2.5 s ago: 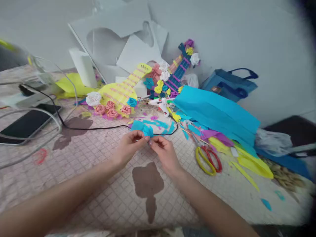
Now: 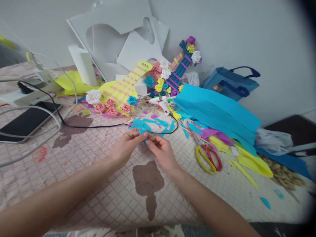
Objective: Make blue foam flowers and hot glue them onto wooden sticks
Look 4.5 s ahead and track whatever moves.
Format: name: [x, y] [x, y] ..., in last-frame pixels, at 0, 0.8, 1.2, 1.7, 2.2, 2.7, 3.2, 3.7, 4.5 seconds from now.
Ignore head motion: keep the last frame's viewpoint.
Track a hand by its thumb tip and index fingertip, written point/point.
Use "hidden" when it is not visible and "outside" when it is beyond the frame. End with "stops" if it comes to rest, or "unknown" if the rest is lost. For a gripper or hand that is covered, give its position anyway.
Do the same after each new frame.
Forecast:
left hand: [154, 134]/[152, 140] [149, 126]/[150, 130] [151, 130]/[150, 132] [156, 134]/[150, 140] [157, 138]/[152, 142] stops
right hand: [153, 141]/[152, 145] [164, 134]/[158, 142] [163, 135]/[157, 143] [160, 138]/[153, 144] [159, 138]/[160, 134] [160, 138]/[161, 132] [161, 139]/[164, 134] [159, 139]/[161, 144] [158, 141]/[160, 145]

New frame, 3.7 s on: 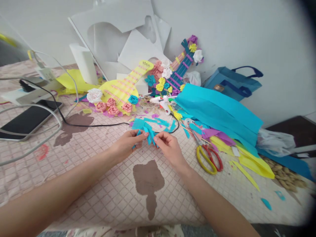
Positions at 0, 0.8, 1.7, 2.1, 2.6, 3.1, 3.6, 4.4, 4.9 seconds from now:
bunch of blue foam petals: [149, 136] [149, 137] [147, 137] [146, 137] [147, 134] [143, 137] [142, 137] [150, 134] [149, 134]
left hand: [157, 135]/[151, 140] [158, 137]/[151, 141] [156, 136]/[149, 140] [156, 134]/[147, 139] [154, 131]/[151, 136] [149, 129]/[151, 128] [150, 126]/[156, 130] [154, 137]/[154, 136] [157, 135]/[152, 138]
right hand: [160, 139]/[162, 143] [158, 140]/[160, 144] [158, 144]/[152, 134] [160, 140]/[155, 140] [159, 138]/[159, 145] [151, 142]/[150, 148] [149, 140]/[150, 148] [157, 140]/[159, 130] [156, 144]/[159, 128]

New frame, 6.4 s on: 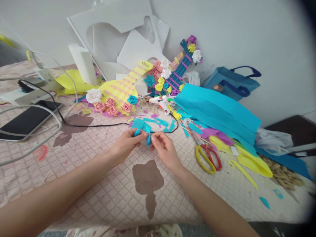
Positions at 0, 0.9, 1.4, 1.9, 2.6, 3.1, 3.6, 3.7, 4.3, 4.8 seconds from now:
left hand: [157, 135]/[150, 140] [156, 137]/[152, 135] [157, 138]/[153, 136] [156, 136]/[152, 135] [154, 134]/[151, 135] [157, 137]/[153, 136] [153, 134]/[149, 133] [152, 132]/[148, 132] [154, 133]/[149, 132] [150, 130]/[152, 132]
right hand: [158, 140]/[158, 142] [160, 140]/[162, 143] [158, 142]/[161, 145] [159, 138]/[157, 130] [150, 148]/[153, 128] [152, 146]/[153, 130] [150, 149]/[155, 127] [153, 146]/[155, 127] [158, 138]/[156, 136] [158, 138]/[159, 141]

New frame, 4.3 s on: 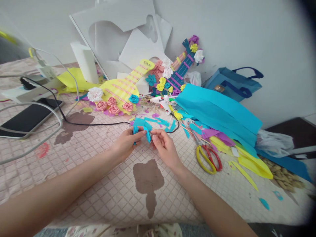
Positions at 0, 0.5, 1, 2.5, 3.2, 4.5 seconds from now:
bunch of blue foam petals: [147, 135] [151, 135] [146, 139] [150, 143] [152, 135] [150, 140]
left hand: [155, 132]/[150, 132] [151, 130]/[153, 132] [158, 132]/[158, 139] [154, 146]/[159, 145] [161, 139]/[158, 138] [146, 142]/[148, 144]
right hand: [158, 138]/[156, 135] [159, 137]/[160, 140] [152, 143]/[152, 143] [163, 145]/[157, 145] [160, 138]/[162, 138] [187, 124]/[173, 127]

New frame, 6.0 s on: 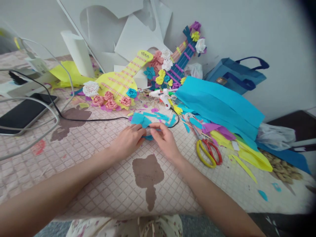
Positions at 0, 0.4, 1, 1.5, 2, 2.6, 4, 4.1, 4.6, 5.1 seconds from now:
bunch of blue foam petals: [149, 138] [146, 138] [146, 137] [149, 139] [148, 139] [146, 135] [146, 120] [147, 120] [152, 126] [150, 125]
small white wire spool: [188, 117] [188, 117] [188, 117] [188, 117] [188, 117] [188, 117] [174, 110] [163, 119] [154, 134] [151, 132]
left hand: [147, 139]/[150, 140] [147, 140]/[150, 140] [150, 140]/[153, 139] [147, 140]/[150, 141] [147, 141]/[150, 142] [147, 138]/[149, 140] [151, 126]/[149, 129] [152, 126]/[149, 129] [156, 132]/[152, 135] [155, 131]/[152, 133]
right hand: [158, 131]/[154, 128] [155, 141]/[152, 142] [156, 140]/[153, 142] [168, 126]/[156, 122] [166, 126]/[154, 122] [154, 139]/[152, 140] [188, 110]/[180, 115] [179, 115]/[172, 123] [169, 126]/[164, 137] [166, 133]/[167, 130]

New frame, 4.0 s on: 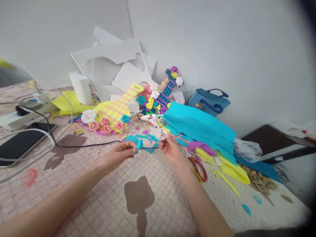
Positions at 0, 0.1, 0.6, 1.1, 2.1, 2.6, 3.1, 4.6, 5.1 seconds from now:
bunch of blue foam petals: [139, 145] [139, 145] [143, 150] [142, 149] [141, 148] [140, 147] [138, 145] [138, 148] [139, 151]
small white wire spool: [162, 134] [153, 143] [145, 157] [143, 156] [144, 152] [145, 150] [144, 147] [145, 155] [146, 157]
left hand: [143, 150]/[141, 153] [143, 150]/[141, 153] [147, 156]/[144, 159] [146, 155]/[144, 157] [145, 153]/[143, 155] [142, 154]/[142, 154] [142, 150]/[142, 150] [144, 151]/[146, 149] [145, 154]/[147, 153]
right hand: [172, 135]/[167, 138] [165, 140]/[161, 145] [157, 150]/[154, 159] [155, 156]/[156, 153] [154, 156]/[152, 152] [153, 159]/[152, 151] [157, 154]/[153, 149] [158, 152]/[158, 155] [159, 153]/[158, 155]

